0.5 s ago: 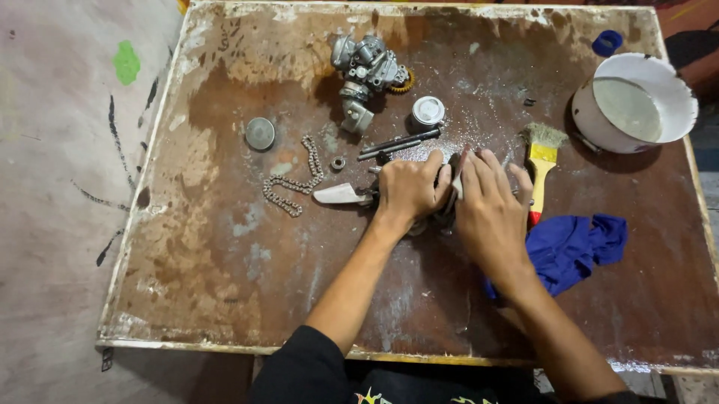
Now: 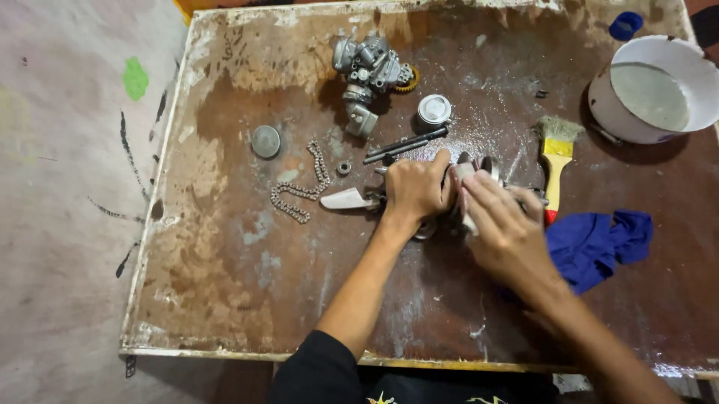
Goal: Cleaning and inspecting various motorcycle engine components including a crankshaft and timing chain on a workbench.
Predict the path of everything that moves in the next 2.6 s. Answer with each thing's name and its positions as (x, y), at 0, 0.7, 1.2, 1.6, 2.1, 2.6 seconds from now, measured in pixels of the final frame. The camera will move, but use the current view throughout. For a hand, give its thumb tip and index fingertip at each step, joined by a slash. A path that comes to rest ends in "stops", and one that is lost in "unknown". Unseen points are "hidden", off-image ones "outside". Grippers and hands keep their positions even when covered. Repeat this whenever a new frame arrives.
small piece of sandpaper: (464, 176) (472, 153) (479, 166) (476, 166) (484, 159) (488, 170)
right hand: (484, 211)/(470, 180) (485, 160)/(501, 174) (477, 211)/(478, 175) (481, 210)/(480, 168) (510, 193)/(488, 159) (523, 180)/(503, 175)

